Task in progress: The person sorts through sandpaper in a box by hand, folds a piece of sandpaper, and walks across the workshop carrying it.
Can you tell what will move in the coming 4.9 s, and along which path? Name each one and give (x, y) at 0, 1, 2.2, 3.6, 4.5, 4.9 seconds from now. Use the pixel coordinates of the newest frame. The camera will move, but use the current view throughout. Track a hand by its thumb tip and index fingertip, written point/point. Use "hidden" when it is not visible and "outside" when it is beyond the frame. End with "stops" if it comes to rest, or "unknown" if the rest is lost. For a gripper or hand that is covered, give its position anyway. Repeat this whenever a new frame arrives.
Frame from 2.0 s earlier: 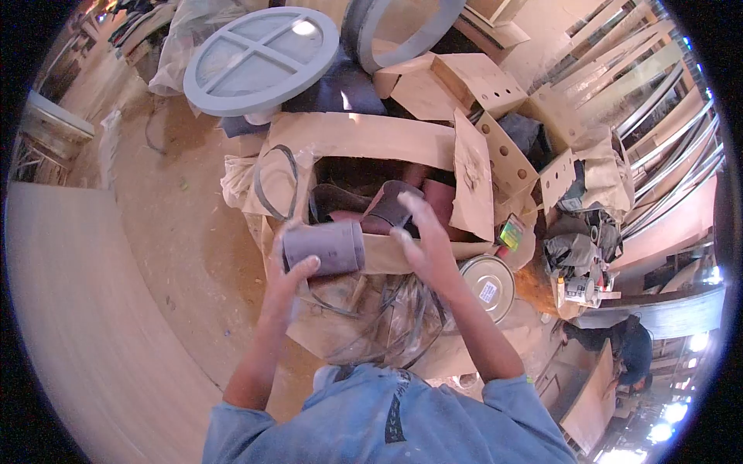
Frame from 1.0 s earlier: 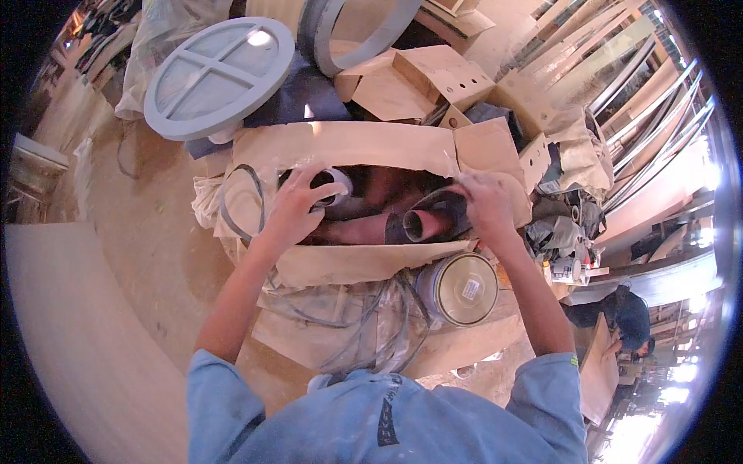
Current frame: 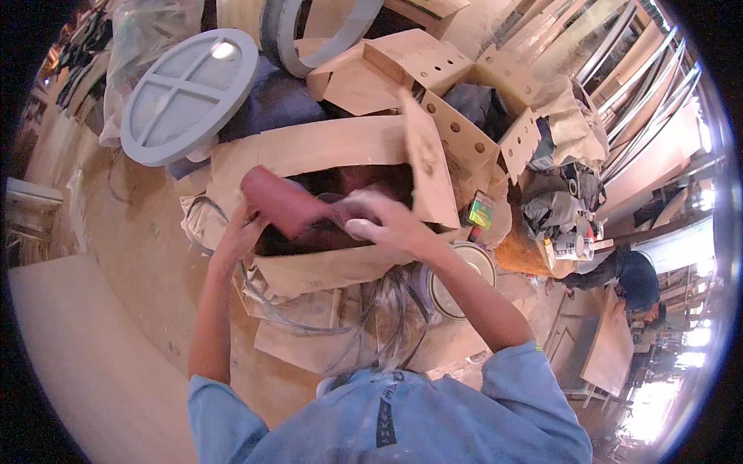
red sandpaper sheet with grey backing: (296, 206) (340, 224) (346, 193) (440, 317) (446, 412) (443, 412)
left hand: (272, 216)/(268, 196) (295, 236)/(294, 207) (294, 192)/(306, 199) (434, 322)/(429, 274) (414, 393)/(414, 409) (408, 405)/(408, 421)
right hand: (353, 235)/(343, 207) (417, 178)/(420, 169) (415, 178)/(412, 173) (473, 356)/(497, 295) (473, 438)/(473, 444) (469, 434)/(469, 439)

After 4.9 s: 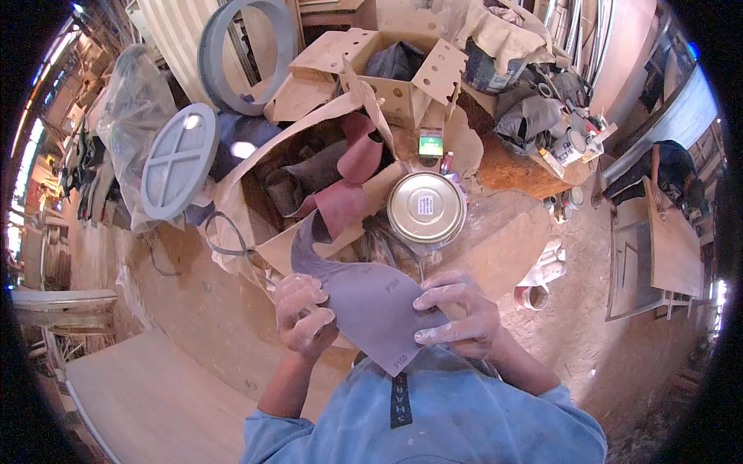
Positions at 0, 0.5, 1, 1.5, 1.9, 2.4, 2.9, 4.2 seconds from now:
red sandpaper sheet with grey backing: (371, 307) (371, 310) (356, 317) (391, 273) (390, 300) (376, 297) (401, 309) (409, 271)
left hand: (336, 303)/(329, 314) (350, 315)/(343, 324) (339, 320)/(332, 333) (362, 284)/(357, 269) (393, 282)/(393, 269) (379, 271)/(377, 263) (389, 268)/(388, 263) (390, 263)/(394, 249)
right hand: (429, 341)/(417, 341) (428, 343)/(418, 339) (412, 354)/(401, 352) (433, 284)/(424, 260) (413, 278)/(406, 265) (398, 274)/(396, 264) (408, 274)/(410, 274) (442, 282)/(445, 261)

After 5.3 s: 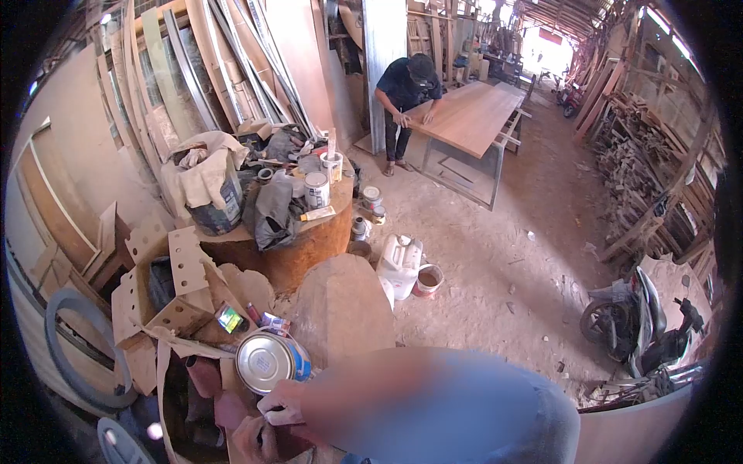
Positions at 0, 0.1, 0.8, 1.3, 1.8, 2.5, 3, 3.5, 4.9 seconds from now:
red sandpaper sheet with grey backing: (290, 438) (292, 436) (363, 298) (396, 298) (455, 262) (563, 222) (550, 190) (558, 162) (572, 135)
left hand: (269, 425)/(265, 423) (265, 425)/(260, 421) (192, 410)/(180, 405) (223, 384)/(207, 378) (343, 309)/(324, 299) (563, 220)/(552, 209) (547, 186)/(539, 180) (559, 158)/(553, 155) (572, 126)/(572, 130)
right hand: (272, 420)/(278, 413) (264, 419)/(273, 416) (370, 266)/(366, 275) (403, 274)/(396, 280) (460, 241)/(452, 248) (570, 216)/(566, 220) (555, 182)/(552, 186) (560, 161)/(557, 164) (580, 141)/(577, 141)

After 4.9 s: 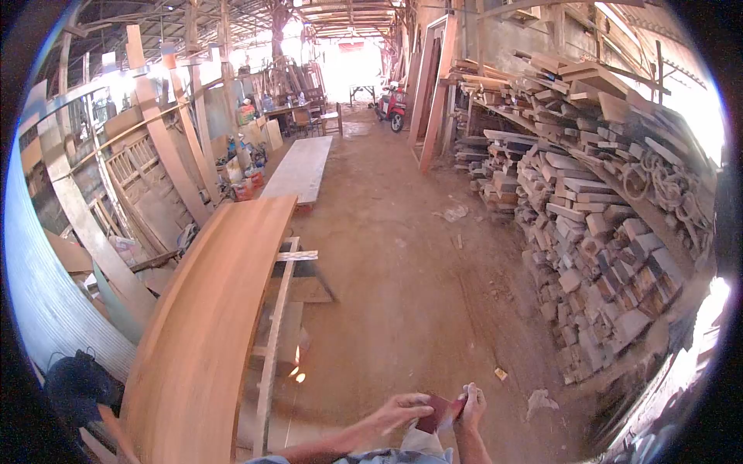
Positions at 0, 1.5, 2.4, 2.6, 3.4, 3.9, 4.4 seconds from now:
red sandpaper sheet with grey backing: (440, 412) (378, 176) (333, 145) (327, 148) (303, 152) (296, 180) (277, 171)
small folded red sandpaper piece: hidden hidden (320, 147) (315, 142) (285, 160) hidden hidden
left hand: (430, 408)/(434, 402) (373, 175)/(373, 178) (319, 145)/(320, 148) (315, 140)/(317, 142) (282, 158)/(283, 162) (254, 173)/(254, 177) (244, 185)/(243, 190)
right hand: (474, 384)/(465, 390) (378, 177)/(378, 179) (330, 143)/(328, 146) (324, 146)/(324, 149) (301, 153)/(301, 154) (293, 180)/(296, 182) (275, 172)/(276, 173)

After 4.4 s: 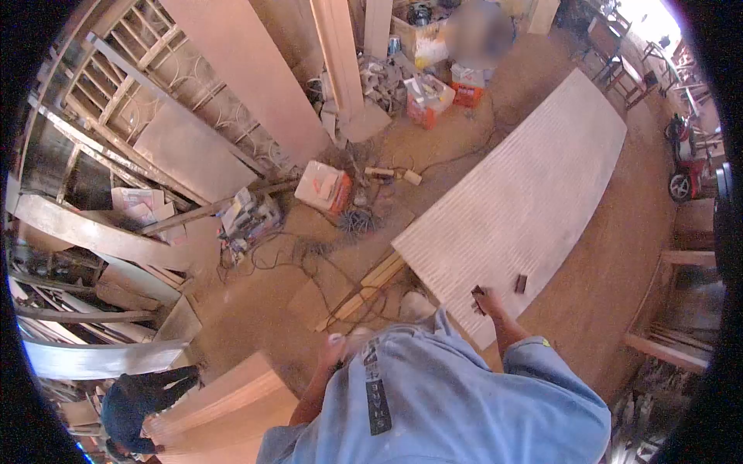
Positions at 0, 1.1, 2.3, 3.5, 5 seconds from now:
red sandpaper sheet with grey backing: (478, 295) hidden (500, 160) hidden (452, 133)
left hand: (344, 335)/(340, 333) (260, 192)/(262, 192) (432, 107)/(426, 99) (483, 96)/(479, 95) (488, 106)/(485, 108)
right hand: (473, 291)/(474, 298) (390, 270)/(393, 272) (499, 156)/(495, 160) (490, 97)/(482, 102) (456, 131)/(446, 126)

